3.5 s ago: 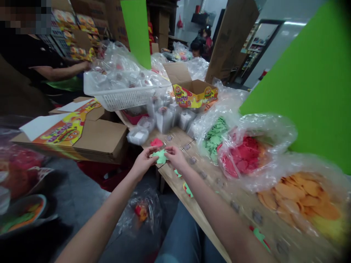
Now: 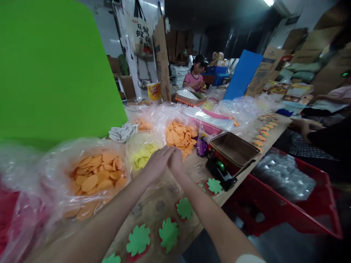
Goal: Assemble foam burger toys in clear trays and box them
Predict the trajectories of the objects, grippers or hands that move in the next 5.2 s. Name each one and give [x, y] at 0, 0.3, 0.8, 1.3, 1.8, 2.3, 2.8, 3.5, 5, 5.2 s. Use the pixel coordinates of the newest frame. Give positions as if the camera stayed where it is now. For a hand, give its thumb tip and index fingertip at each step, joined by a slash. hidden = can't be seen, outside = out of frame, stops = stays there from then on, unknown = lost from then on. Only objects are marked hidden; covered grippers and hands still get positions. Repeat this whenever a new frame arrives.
left hand: [163, 161]/[172, 151] [159, 159]/[164, 154] [159, 161]/[165, 156] [156, 181]/[165, 172] [153, 196]/[168, 184] [146, 205]/[160, 195] [156, 202]/[167, 194] [166, 203]/[175, 196] [163, 206]/[173, 200] [163, 205]/[171, 198]

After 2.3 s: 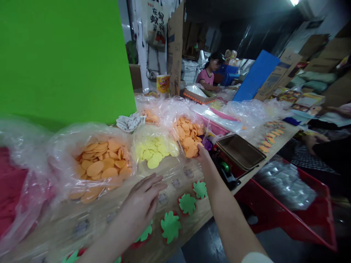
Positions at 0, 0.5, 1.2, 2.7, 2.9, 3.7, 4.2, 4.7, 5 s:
bunch of orange foam buns: hidden hidden hidden hidden [195, 131] [153, 226] [154, 244] [173, 246] [178, 245]
orange foam bun piece: hidden hidden hidden hidden hidden hidden [192, 193] [219, 185] [218, 182]
left hand: [154, 197]/[168, 188] [164, 195]/[175, 188] [173, 197]/[182, 192] [170, 199]/[180, 195] [170, 198]/[178, 193] [154, 201]/[164, 203] [162, 216]/[169, 210] [180, 221]/[187, 220] [182, 220]/[188, 219]

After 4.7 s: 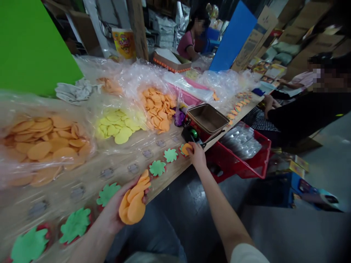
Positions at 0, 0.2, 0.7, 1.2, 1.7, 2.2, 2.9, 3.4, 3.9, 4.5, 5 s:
bunch of orange foam buns: [134, 201] [139, 199] [140, 196] [139, 204] [141, 198] [137, 201] [143, 203] [143, 207] [141, 209] [131, 213] [117, 215]
orange foam bun piece: hidden hidden hidden [154, 170] [163, 166] [152, 170] [169, 154] stops
orange foam bun piece: hidden hidden hidden hidden hidden hidden hidden hidden hidden [144, 180] [155, 169]
left hand: [143, 182]/[149, 180] [144, 180]/[151, 178] [147, 176]/[151, 180] [149, 185]/[151, 179] [152, 187]/[151, 173] [147, 177]/[149, 177] [149, 179]/[154, 179] [152, 182]/[157, 180] [151, 184]/[155, 181] [141, 188]/[142, 179] [122, 186]/[133, 188]
right hand: [188, 148]/[188, 143] [190, 145]/[191, 141] [186, 161]/[182, 157] [162, 166]/[160, 167] [161, 169]/[161, 162] [148, 180]/[149, 168] [172, 157]/[168, 151] [170, 163]/[169, 154] [165, 168]/[165, 153] [149, 178]/[149, 179] [160, 165]/[160, 160]

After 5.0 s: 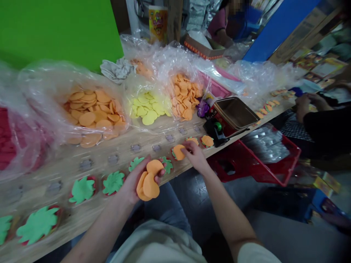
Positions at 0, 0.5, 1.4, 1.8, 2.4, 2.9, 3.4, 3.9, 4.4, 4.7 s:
bunch of orange foam buns: [149, 182] [148, 183] [138, 181] [146, 199] [138, 187] [109, 200] [121, 199] [139, 195] [138, 195] [135, 194]
orange foam bun piece: hidden [155, 167] [164, 158] [163, 165] stops
orange foam bun piece: hidden hidden hidden hidden hidden [144, 160] [133, 170] [131, 172] [135, 170] [135, 170]
left hand: [154, 160]/[163, 163] [157, 164]/[163, 161] [129, 171]/[138, 169] [154, 191]/[154, 172] [135, 176]/[144, 168] [117, 195]/[120, 187] [127, 194]/[128, 177] [140, 201]/[134, 175] [138, 203]/[134, 176] [136, 200]/[130, 174]
right hand: [184, 149]/[184, 145] [189, 154]/[187, 148] [170, 163]/[168, 160] [170, 179]/[163, 169] [146, 175]/[143, 179] [148, 159]/[146, 159] [139, 178]/[134, 170] [137, 172]/[131, 170] [137, 164]/[131, 161] [147, 169]/[135, 163]

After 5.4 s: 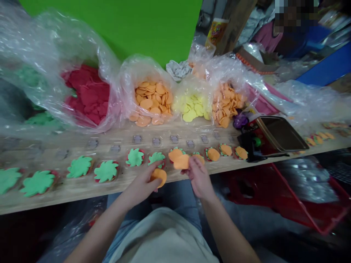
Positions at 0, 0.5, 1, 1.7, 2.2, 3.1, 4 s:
bunch of orange foam buns: [159, 178] [152, 177] [145, 177] hidden hidden hidden hidden
orange foam bun piece: [182, 162] [185, 172] [159, 168] [156, 160] stops
orange foam bun piece: hidden hidden hidden hidden [140, 171] [134, 156] [134, 154]
left hand: [161, 178]/[164, 161] [170, 170]/[175, 154] [155, 167]/[153, 171] [146, 172]/[152, 161] [134, 172]/[135, 162] [128, 176]/[131, 159] [158, 166]/[159, 152]
right hand: [191, 159]/[187, 161] [189, 165]/[186, 166] [165, 164]/[161, 162] [166, 165]/[160, 157] [145, 168]/[146, 166] [141, 165]/[135, 156] [188, 180]/[179, 173]

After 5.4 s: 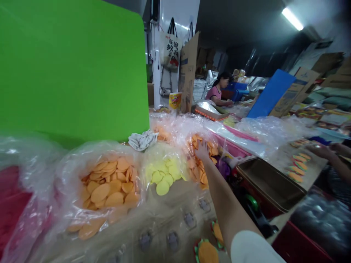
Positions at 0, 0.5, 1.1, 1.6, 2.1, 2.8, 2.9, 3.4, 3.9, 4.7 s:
right hand: [195, 148]/[199, 140] [190, 154]/[192, 150] [164, 220]/[162, 209] outside unknown

